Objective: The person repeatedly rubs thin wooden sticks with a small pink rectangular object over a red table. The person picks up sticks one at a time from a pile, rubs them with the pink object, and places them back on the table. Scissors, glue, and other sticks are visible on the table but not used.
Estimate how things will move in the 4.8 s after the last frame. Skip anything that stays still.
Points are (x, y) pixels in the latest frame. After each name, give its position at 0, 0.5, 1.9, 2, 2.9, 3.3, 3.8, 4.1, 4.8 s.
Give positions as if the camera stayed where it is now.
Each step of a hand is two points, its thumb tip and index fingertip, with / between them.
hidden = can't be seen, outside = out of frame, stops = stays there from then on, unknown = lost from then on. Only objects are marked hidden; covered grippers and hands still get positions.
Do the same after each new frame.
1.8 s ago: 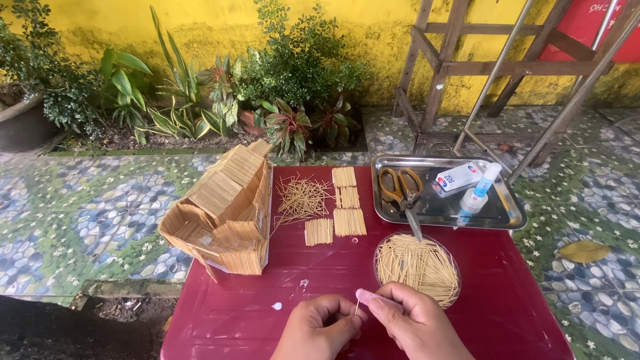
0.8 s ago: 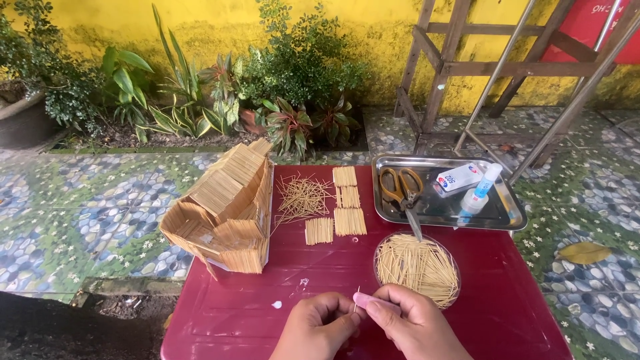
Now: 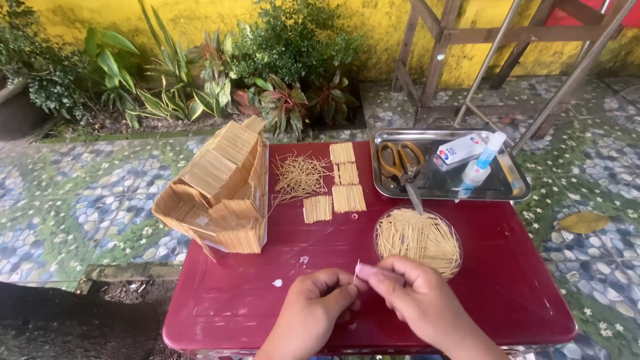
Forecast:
small pink sanding file: (374, 273) (388, 289) (469, 253) (425, 257) (378, 273) (388, 263) (382, 272) (374, 287) (391, 255)
thin wooden stick: (355, 277) (355, 284) (351, 280) (350, 277) (361, 287) (361, 287) (357, 278) (340, 272) (368, 283)
left hand: (358, 287)/(362, 298) (359, 289)/(368, 295) (349, 281)/(361, 283) (350, 279)/(361, 284) (362, 292)/(364, 304) (362, 293)/(363, 306) (359, 286)/(363, 290) (346, 273)/(345, 277) (366, 292)/(365, 295)
right hand: (369, 279)/(368, 293) (360, 319)/(358, 255) (454, 266)/(461, 271) (418, 269)/(414, 260) (371, 275)/(377, 300) (377, 267)/(381, 291) (377, 272)/(382, 297) (368, 286)/(386, 312) (380, 261)/(380, 285)

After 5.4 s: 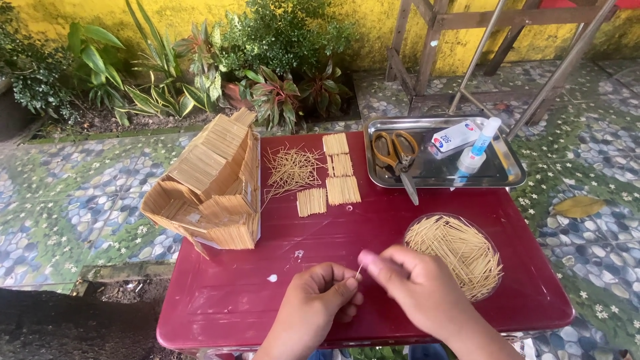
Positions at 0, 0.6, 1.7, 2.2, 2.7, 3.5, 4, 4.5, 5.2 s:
small pink sanding file: (372, 261) (410, 238) (452, 253) (454, 249) (455, 235) (375, 278) (369, 270) (385, 249) (370, 275)
thin wooden stick: (357, 275) (323, 258) hidden (288, 264) stops
thin wooden stick: hidden hidden hidden hidden hidden (363, 270) (360, 272) (359, 271) (343, 270)
left hand: (356, 281)/(360, 287) (320, 270)/(323, 269) (306, 265)/(300, 253) (343, 283)/(346, 271) (348, 284)/(351, 272) (361, 281)/(359, 289) (359, 281)/(355, 295) (353, 278)/(362, 290) (351, 278)/(351, 289)
right hand: (366, 265)/(370, 286) (399, 244)/(398, 255) (454, 263)/(465, 277) (452, 261)/(465, 276) (442, 241)/(462, 265) (370, 277)/(377, 302) (366, 269)/(376, 293) (375, 254)/(382, 280) (365, 276)/(367, 294)

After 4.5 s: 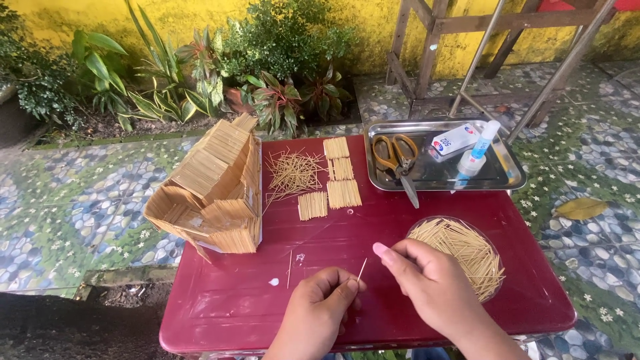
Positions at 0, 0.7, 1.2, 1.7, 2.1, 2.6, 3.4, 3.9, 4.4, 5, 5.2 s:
small pink sanding file: (386, 252) (371, 277) (370, 286) (377, 260) (388, 258) (426, 239) (454, 254) (452, 250) (411, 250) (377, 269) (382, 268)
thin wooden stick: (360, 274) (344, 272) (364, 283) (363, 283) (364, 283) (332, 274) (290, 261) (288, 269) stops
thin wooden stick: hidden hidden hidden hidden hidden hidden hidden hidden (387, 287) (368, 287) (368, 280)
left hand: (354, 281)/(363, 293) (352, 281)/(352, 292) (368, 293)/(364, 298) (365, 288)/(366, 300) (365, 288)/(367, 300) (309, 274)/(311, 270) (293, 268)/(288, 274) (339, 281)/(340, 283) (381, 295)/(379, 285) (371, 293)/(368, 299) (369, 288)/(367, 302)
right hand: (376, 257)/(383, 283) (366, 279)/(369, 297) (362, 286)/(373, 307) (369, 266)/(375, 289) (376, 262)/(377, 282) (417, 247)/(413, 242) (458, 266)/(469, 277) (455, 259)/(467, 276) (388, 258)/(385, 271) (372, 272)/(377, 289) (375, 268)/(382, 289)

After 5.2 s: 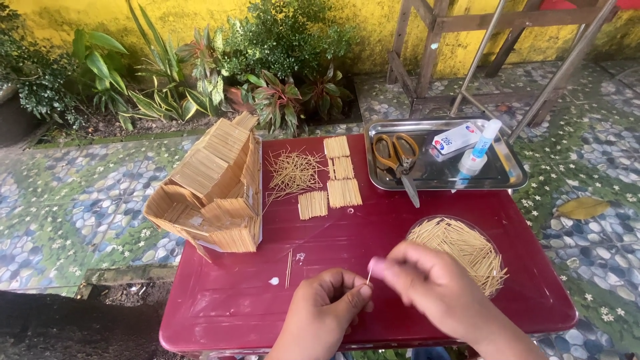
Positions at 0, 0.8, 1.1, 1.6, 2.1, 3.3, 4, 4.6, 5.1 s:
small pink sanding file: (382, 268) (379, 280) (391, 252) (375, 280) (377, 268) (381, 259) (418, 241) (457, 254) (454, 253)
thin wooden stick: (368, 280) (364, 274) (365, 280) (337, 283) (348, 274) (366, 283) (288, 263) stops
left hand: (369, 288)/(367, 302) (357, 280)/(367, 295) (357, 282)/(366, 297) (360, 281)/(359, 288) (364, 282)/(352, 293) (369, 295)/(374, 303) (289, 270)/(287, 269) (298, 274)/(290, 269) (297, 269)/(289, 274)
right hand: (375, 268)/(382, 289) (370, 276)/(366, 292) (384, 256)/(379, 263) (367, 283)/(365, 291) (372, 274)/(372, 290) (370, 263)/(380, 283) (402, 239)/(407, 258) (446, 270)/(463, 264) (451, 260)/(471, 277)

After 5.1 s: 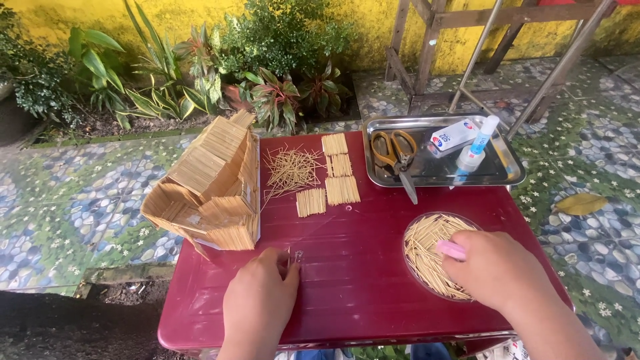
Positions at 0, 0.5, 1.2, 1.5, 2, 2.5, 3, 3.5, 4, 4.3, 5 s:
small pink sanding file: (452, 250) (417, 249) (392, 262) (392, 263) (442, 237) (387, 255) (371, 270) (373, 258) (396, 244) (372, 270) (387, 252)
thin wooden stick: hidden (384, 280) (370, 282) (370, 282) (361, 271) (362, 266) (362, 268) (361, 276) (364, 270) (354, 278) (364, 276)
left hand: (295, 267)/(288, 272) (380, 292)/(376, 279) (370, 284)/(371, 296) (371, 286)/(372, 298) (362, 280)/(365, 291) (362, 281)/(364, 281) (360, 281)/(360, 295) (357, 282)/(366, 293) (356, 283)/(364, 294) (356, 281)/(355, 292) (366, 287)/(368, 289)
right hand: (449, 257)/(469, 273) (387, 258)/(385, 273) (374, 273)/(380, 283) (372, 273)/(386, 290) (428, 248)/(427, 253) (387, 254)/(385, 280) (371, 267)/(382, 293) (369, 262)/(379, 287) (391, 255)/(386, 257) (366, 278)/(357, 282) (373, 256)/(382, 280)

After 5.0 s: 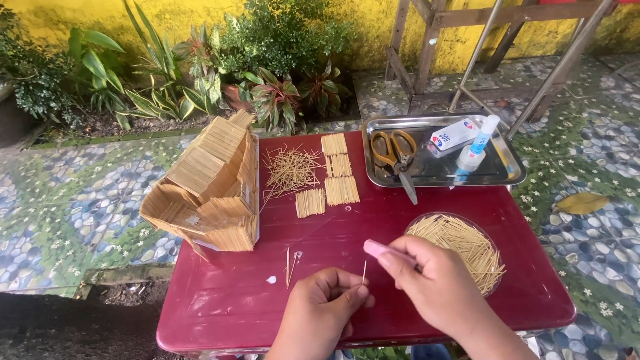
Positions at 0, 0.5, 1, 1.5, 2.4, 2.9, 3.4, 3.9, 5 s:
small pink sanding file: (386, 253) (379, 265) (373, 268) (459, 231) (455, 237) (380, 272) (375, 281) (383, 246) (369, 277)
thin wooden stick: (363, 278) (358, 277) (355, 277) (287, 260) (291, 264) stops
thin wooden stick: hidden hidden hidden hidden hidden (351, 266) (361, 274) (362, 275) (347, 270)
left hand: (365, 289)/(367, 291) (357, 285)/(366, 293) (352, 283)/(354, 297) (283, 273)/(284, 271) (341, 278)/(345, 273) (351, 274)/(356, 282) (367, 293)/(370, 287) (360, 290)/(366, 294) (354, 281)/(355, 291)
right hand: (372, 257)/(381, 282) (373, 267)/(385, 292) (366, 269)/(367, 282) (452, 244)/(453, 248) (434, 245)/(441, 264) (370, 282)/(378, 292) (364, 277)/(374, 300) (373, 252)/(389, 284) (366, 282)/(348, 278)

